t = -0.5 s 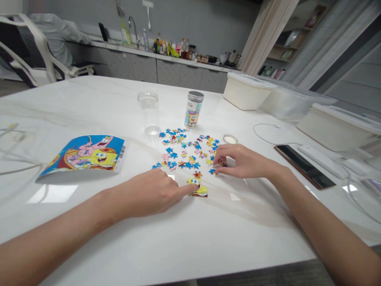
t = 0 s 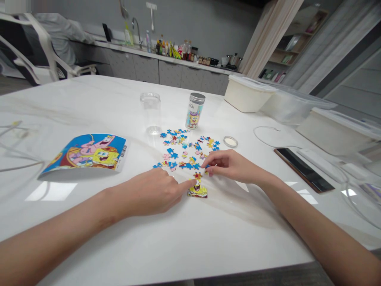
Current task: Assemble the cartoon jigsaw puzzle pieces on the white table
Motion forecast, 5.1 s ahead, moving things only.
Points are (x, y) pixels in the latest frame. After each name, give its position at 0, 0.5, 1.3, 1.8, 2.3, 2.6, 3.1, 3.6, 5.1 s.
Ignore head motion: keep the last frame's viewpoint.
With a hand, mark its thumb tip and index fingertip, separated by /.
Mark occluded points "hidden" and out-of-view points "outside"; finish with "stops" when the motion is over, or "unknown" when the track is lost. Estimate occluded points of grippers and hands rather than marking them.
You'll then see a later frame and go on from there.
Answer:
right hand: (206, 171)/(202, 171) (201, 174)/(201, 174) (200, 174)/(202, 176) (205, 170)/(201, 175) (210, 179)/(204, 186) (209, 180)/(205, 186) (209, 172)/(200, 172) (237, 143)/(229, 141) (214, 164)/(208, 161)

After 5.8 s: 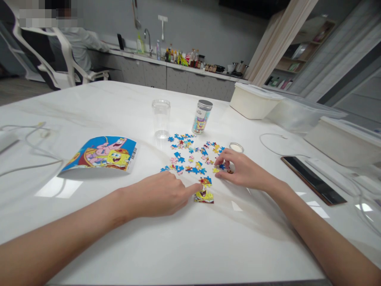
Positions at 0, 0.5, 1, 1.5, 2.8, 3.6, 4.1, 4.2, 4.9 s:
yellow puzzle piece: (216, 170) (217, 171) (214, 176) (208, 187) (208, 188) (209, 188) (210, 189) (210, 189) (212, 192)
left hand: (187, 193)/(196, 188) (184, 194)/(196, 187) (184, 193)/(198, 187) (184, 195)/(202, 196) (185, 194)/(203, 196) (186, 194)/(203, 195) (189, 193)/(195, 186) (187, 193)/(197, 185) (184, 196)/(199, 198)
right hand: (217, 173)/(215, 169) (221, 172)/(216, 169) (217, 176)/(214, 179) (211, 188)/(208, 190) (209, 189)/(216, 189) (208, 189)/(219, 188) (210, 174)/(213, 182) (210, 175)/(212, 183) (210, 178)/(208, 184)

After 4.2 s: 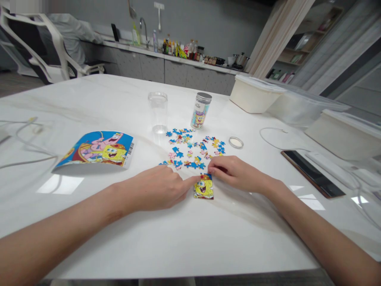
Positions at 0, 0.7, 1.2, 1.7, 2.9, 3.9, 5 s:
yellow assembled puzzle section: (204, 190) (207, 192) (208, 198) (210, 201) (208, 191) stops
left hand: (186, 187)/(195, 180) (182, 191)/(198, 193) (187, 196)/(202, 194) (208, 232)/(224, 196) (178, 165)/(178, 146) (187, 151)/(187, 143) (184, 146)/(185, 143)
right hand: (209, 170)/(211, 178) (209, 173)/(207, 178) (208, 172)/(207, 176) (221, 143)/(218, 149) (184, 147)/(183, 135) (193, 142)/(185, 138) (189, 145)/(182, 143)

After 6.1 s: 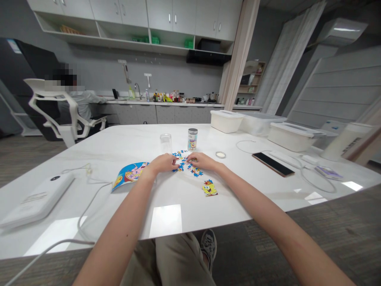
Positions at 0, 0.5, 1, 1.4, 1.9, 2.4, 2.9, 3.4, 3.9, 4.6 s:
right hand: (190, 163)/(187, 163) (191, 162)/(186, 162) (190, 163)/(186, 161) (191, 163)/(186, 162) (191, 163)/(186, 162) (191, 162)/(186, 162) (208, 147)/(210, 148) (264, 166)/(274, 163) (262, 166)/(271, 163) (262, 166)/(270, 164)

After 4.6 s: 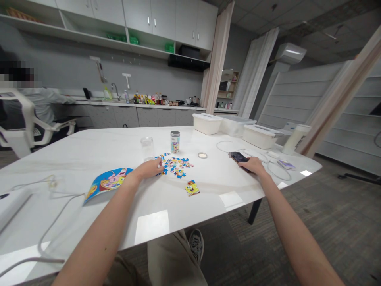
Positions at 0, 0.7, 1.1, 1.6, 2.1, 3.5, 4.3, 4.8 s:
left hand: (163, 167)/(162, 166) (163, 167)/(162, 166) (163, 168)/(162, 166) (161, 167)/(160, 169) (162, 176)/(160, 173) (170, 165)/(165, 168) (169, 163)/(166, 164) (168, 161)/(167, 163)
right hand: (238, 163)/(245, 161) (237, 161)/(244, 164) (234, 156)/(241, 150) (174, 162)/(172, 163) (170, 168)/(166, 168) (171, 165)/(167, 167) (171, 163)/(170, 166) (169, 158)/(170, 160)

